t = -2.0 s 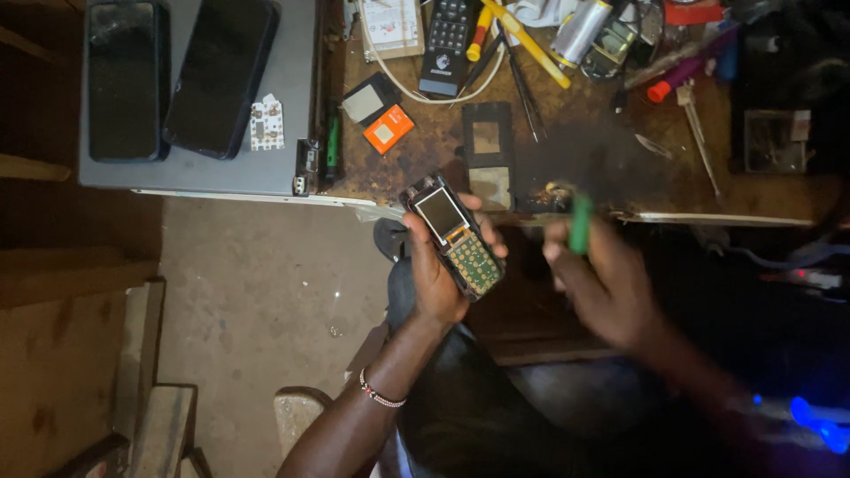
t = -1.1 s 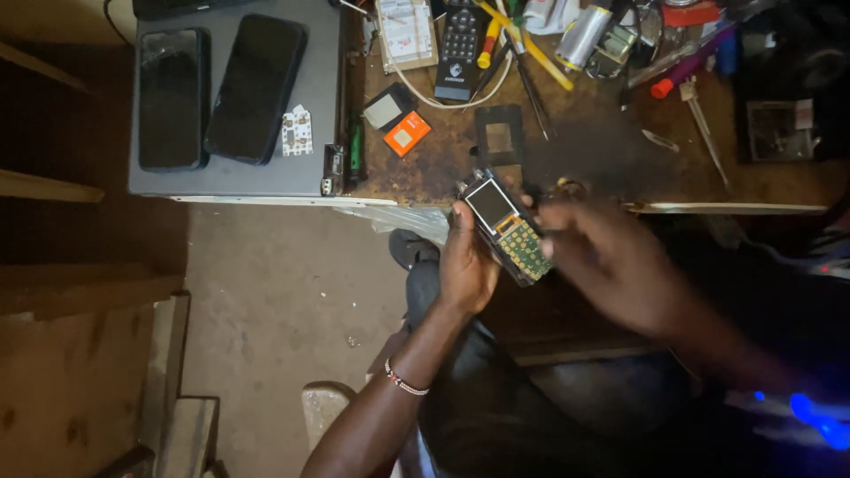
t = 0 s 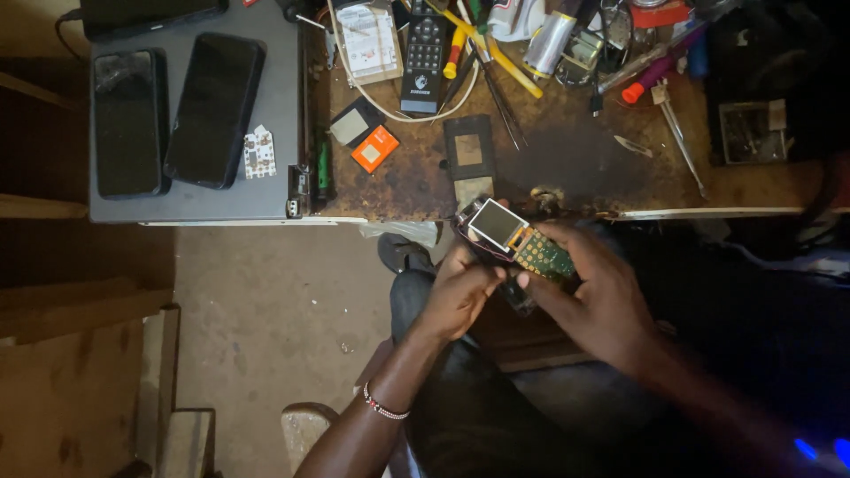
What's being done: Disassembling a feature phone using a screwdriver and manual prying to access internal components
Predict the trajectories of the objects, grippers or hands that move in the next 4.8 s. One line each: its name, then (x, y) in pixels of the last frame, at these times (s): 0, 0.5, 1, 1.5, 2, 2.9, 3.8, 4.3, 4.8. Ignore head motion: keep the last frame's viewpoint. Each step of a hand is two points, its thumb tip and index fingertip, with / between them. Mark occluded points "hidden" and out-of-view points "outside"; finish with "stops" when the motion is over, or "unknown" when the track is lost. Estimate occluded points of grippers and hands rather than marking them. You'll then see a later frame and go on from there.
phone circuit board with screen: (522, 242) (529, 249) (533, 258) (539, 267) (533, 267) (522, 263) (518, 272) (517, 269) (518, 244)
left hand: (506, 268)/(505, 211) (516, 284)/(521, 238) (517, 270)/(526, 234) (514, 270)/(519, 239) (509, 262)/(511, 238) (480, 241)/(516, 227) (486, 228)/(517, 229) (463, 224)/(512, 233) (481, 240)/(525, 231)
right hand: (524, 277)/(540, 227) (533, 274)/(536, 240) (536, 271)/(536, 231) (534, 267)/(529, 267) (550, 269)/(529, 250) (528, 271)/(534, 253) (532, 258)/(534, 233) (516, 267)/(510, 245) (503, 274)/(514, 260)

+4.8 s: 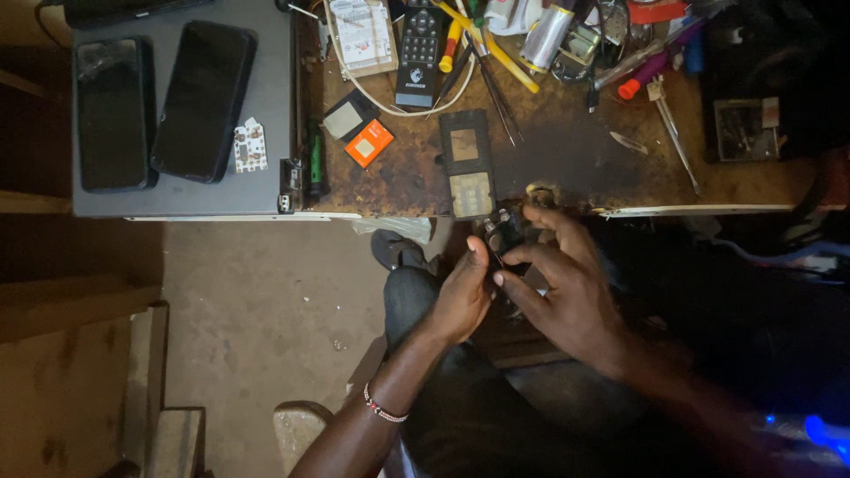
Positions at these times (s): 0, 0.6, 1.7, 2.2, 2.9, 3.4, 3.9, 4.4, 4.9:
phone circuit board with screen: (513, 242) (519, 238) (517, 242) (522, 243) (527, 260) (527, 273) (532, 279) (499, 249) (502, 249)
black phone back housing: (499, 259) (507, 258) (505, 263) (510, 268) (510, 271) (510, 273) (510, 277) (478, 261) (475, 260)
left hand: (475, 237)/(519, 229) (482, 235)/(519, 233) (475, 226)/(525, 235) (488, 233)/(526, 240) (485, 235)/(521, 255) (487, 235)/(523, 217) (484, 241)/(523, 254) (464, 245)/(493, 214) (484, 263)/(476, 197)
right hand: (498, 272)/(509, 257) (507, 270)/(511, 262) (506, 270)/(514, 262) (516, 266)/(516, 266) (517, 268)/(520, 273) (520, 267)/(520, 273) (517, 265)/(516, 273) (521, 273)/(534, 227) (519, 276)/(530, 228)

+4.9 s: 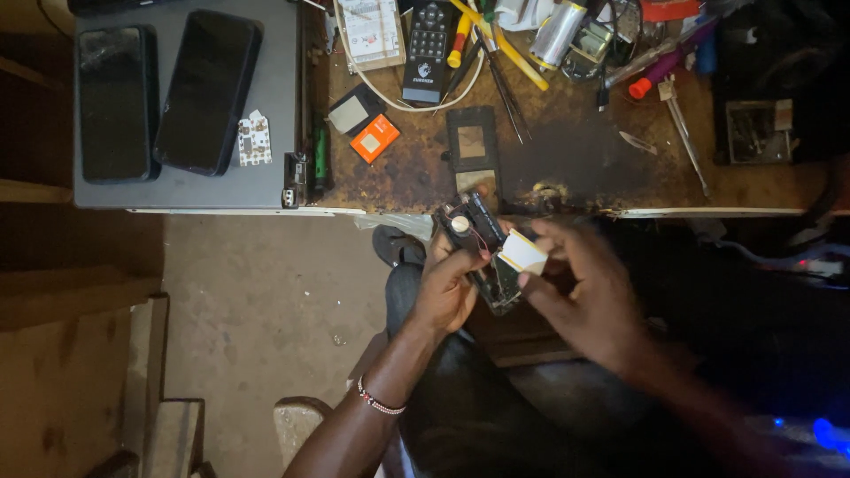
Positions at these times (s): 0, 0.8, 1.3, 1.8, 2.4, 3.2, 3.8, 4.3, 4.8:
phone circuit board with screen: (507, 248) (512, 247) (531, 242) (553, 242) (556, 188) (530, 203) (497, 203) (484, 199) (486, 193)
black phone back housing: (481, 259) (495, 264) (502, 275) (499, 273) (519, 137) (457, 129) stops
translucent phone keypad: (478, 185) (478, 185) (478, 185) (478, 185) (467, 182) (456, 179) (430, 164) stops
left hand: (488, 261)/(482, 195) (515, 254)/(505, 226) (522, 260)/(505, 211) (508, 238)/(509, 206) (555, 159)/(528, 110) (462, 219)/(459, 199) (438, 197)/(427, 190) (474, 231)/(480, 242) (476, 227)/(486, 231)
right hand: (524, 276)/(536, 228) (527, 256)/(533, 230) (549, 256)/(524, 227) (566, 241)/(543, 214) (558, 172)/(551, 148) (535, 203)/(539, 167) (504, 210)/(508, 172) (518, 193)/(516, 168) (511, 228)/(514, 205)

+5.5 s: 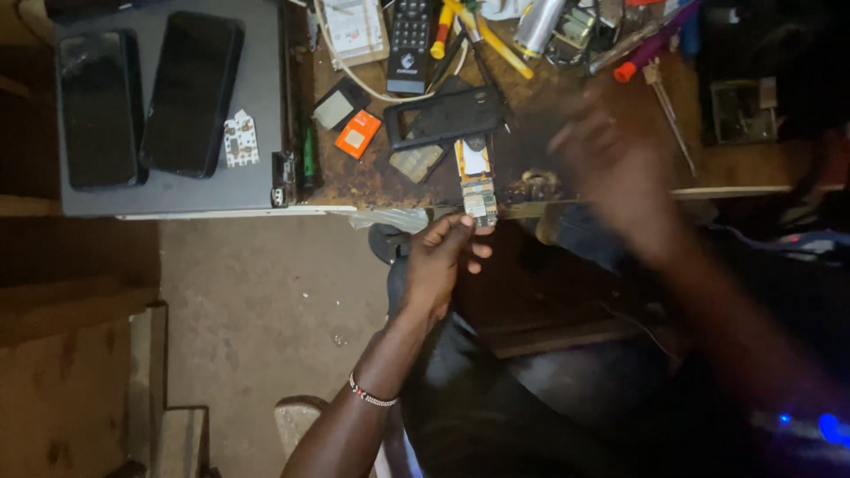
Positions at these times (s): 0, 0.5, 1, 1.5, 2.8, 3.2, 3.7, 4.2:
phone circuit board with screen: (475, 182) (476, 177) (475, 179) (495, 185) stops
black soldering stand with tray: (748, 53) (757, 54) (743, 44) (737, 49) outside (768, 28) (737, 32) (797, 19)
left hand: (469, 218)/(479, 217) (467, 219)/(479, 215) (460, 220)/(470, 216) (481, 231)/(487, 230) (684, 30)/outside (643, 153)/(645, 125) (681, 173)/(685, 145) (685, 124)/(689, 116)
right hand: (568, 134)/(581, 104) (725, 45)/(799, 17) (702, 63)/(804, 3) (713, 54)/(787, 15) outside (762, 49)/outside (737, 56)/outside (816, 20)/outside

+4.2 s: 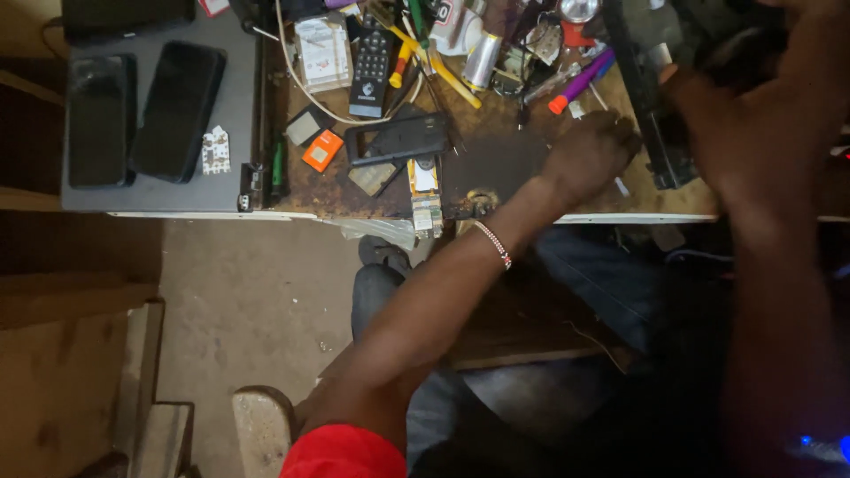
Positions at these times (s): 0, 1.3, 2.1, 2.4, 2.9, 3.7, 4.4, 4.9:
phone circuit board with screen: (425, 195) (425, 195) (425, 195) (425, 195) (430, 231) (428, 224) (433, 220) (432, 217)
black soldering stand with tray: (671, 66) (779, 54) (792, 42) (598, 85) (441, 186) (432, 179) (448, 169) (448, 169)
left hand: (625, 152)/(629, 146) (612, 161)/(640, 157) outside (498, 40)/(493, 8) (418, 246)/(424, 249) (417, 240)/(418, 241) (422, 240)/(426, 238) (427, 240)/(429, 236)
right hand: (676, 69)/outside (841, 12)/(838, 73) (802, 17)/outside (608, 131)/(662, 14) (467, 217)/(432, 150) (461, 206)/(426, 143) outside/(555, 442) unknown

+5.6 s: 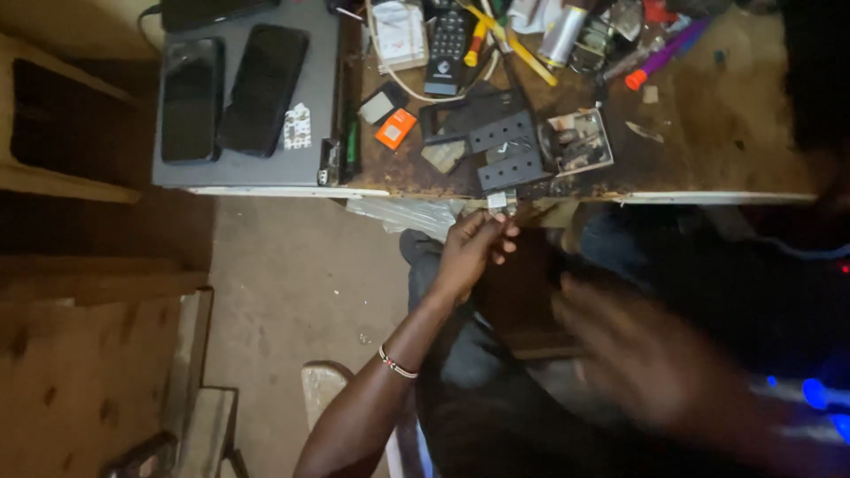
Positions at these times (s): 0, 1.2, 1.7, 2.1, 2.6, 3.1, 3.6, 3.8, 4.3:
black soldering stand with tray: (529, 149) (502, 163) (501, 159) (545, 149) stops
left hand: (502, 219)/(510, 227) (482, 210)/(488, 217) (467, 216)/(482, 214) (481, 246)/(495, 247) (564, 320)/(568, 329) (561, 347)/(558, 349) (571, 363)/(571, 359) (551, 365)/(553, 361) (564, 369)/(568, 368)
right hand: (585, 371)/(562, 315) (535, 193)/(501, 112) (529, 195)/(520, 99) (657, 262)/(667, 174) outside outside outside outside outside

